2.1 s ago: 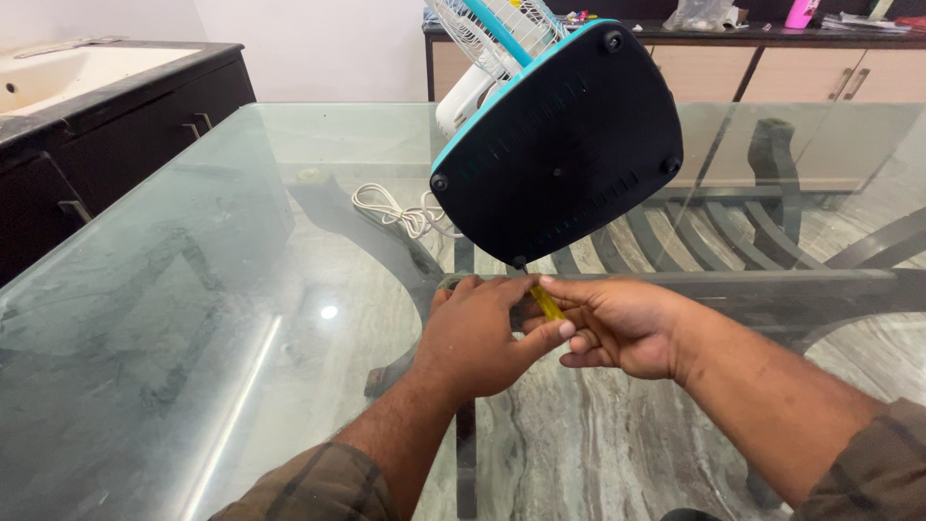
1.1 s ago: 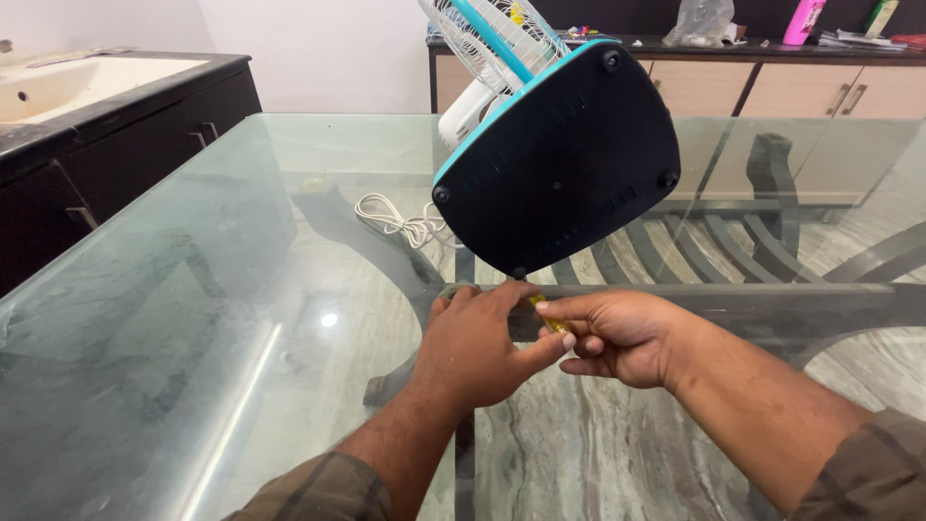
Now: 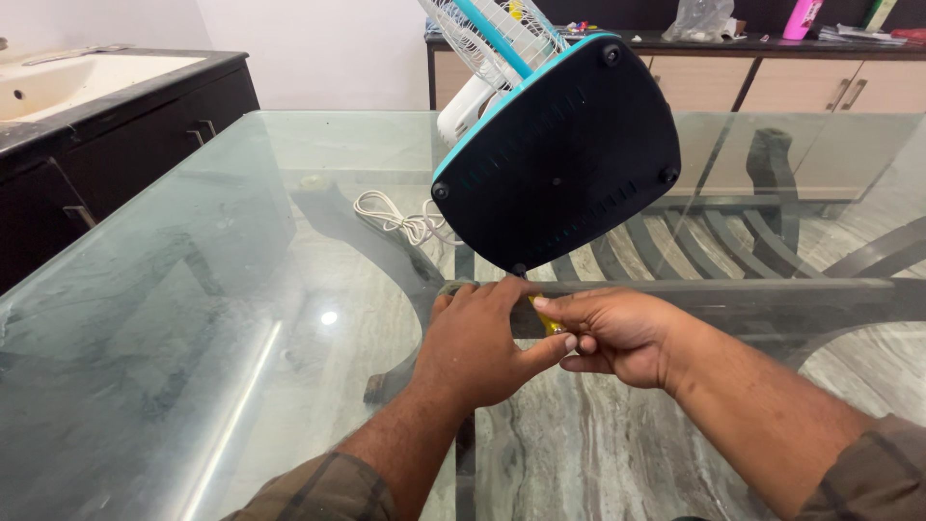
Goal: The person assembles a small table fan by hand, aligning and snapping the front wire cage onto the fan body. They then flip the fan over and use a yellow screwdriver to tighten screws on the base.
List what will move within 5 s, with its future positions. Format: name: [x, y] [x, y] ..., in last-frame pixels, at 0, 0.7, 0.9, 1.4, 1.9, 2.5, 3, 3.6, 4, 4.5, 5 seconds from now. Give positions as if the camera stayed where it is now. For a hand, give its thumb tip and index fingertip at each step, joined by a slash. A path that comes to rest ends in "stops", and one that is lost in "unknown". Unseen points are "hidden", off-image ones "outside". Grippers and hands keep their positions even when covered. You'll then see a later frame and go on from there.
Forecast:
left hand: [574, 350]/[526, 303] [557, 346]/[523, 282] [557, 345]/[528, 285] [566, 344]/[542, 290] [562, 342]/[529, 289] [561, 344]/[529, 286] [561, 348]/[528, 284] [544, 350]/[530, 275] [558, 354]/[540, 295] [556, 351]/[536, 292] [563, 349]/[527, 279]

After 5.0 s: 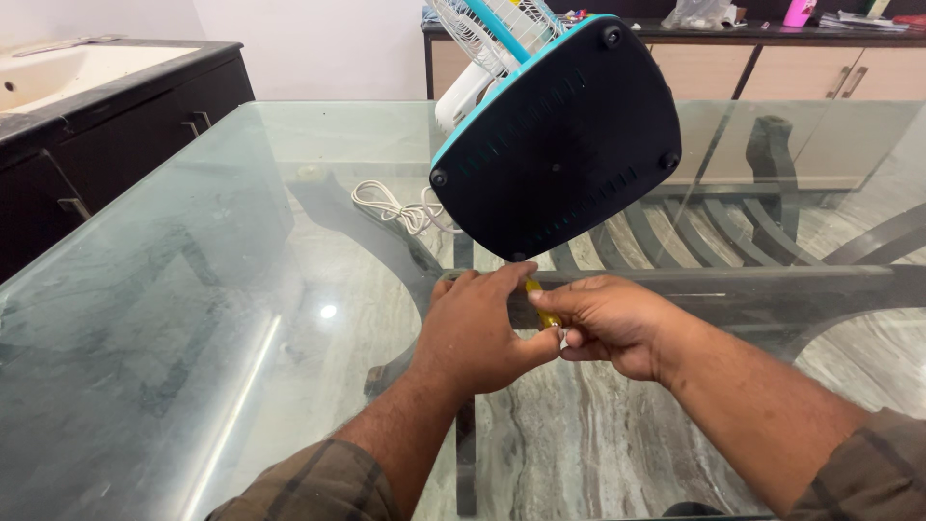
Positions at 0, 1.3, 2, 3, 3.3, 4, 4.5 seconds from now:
left hand: [562, 342]/[526, 272] [571, 346]/[534, 288] [553, 343]/[527, 280] [555, 337]/[530, 282] [548, 337]/[531, 281] [554, 341]/[528, 294] [556, 346]/[533, 285]

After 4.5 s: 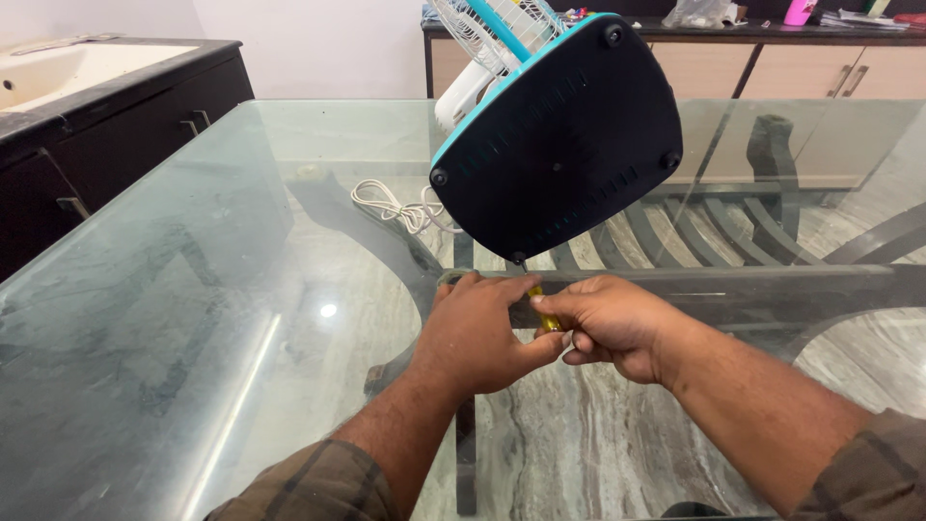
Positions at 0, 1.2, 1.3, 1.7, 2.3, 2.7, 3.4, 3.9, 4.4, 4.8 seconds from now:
yellow screwdriver: [540, 301] [548, 293] [552, 289] [571, 283] [560, 281] [556, 279] [509, 272] [478, 245] [516, 239] [620, 265]
left hand: [557, 344]/[534, 283] [577, 359]/[544, 270] [581, 362]/[543, 264] [558, 340]/[545, 235] [516, 263]/[500, 279] [497, 249]/[495, 267] [522, 270]/[524, 276] [480, 262]/[467, 237] [524, 287]/[527, 266] [666, 296]/[627, 246]
right hand: [541, 295]/[544, 325] [555, 294]/[547, 314] [561, 293]/[548, 312] [588, 295]/[567, 309] [599, 265]/[577, 283] [598, 280]/[583, 282] [550, 339]/[536, 306] [630, 261]/[628, 257] [625, 288]/[638, 275] [618, 291]/[638, 271]

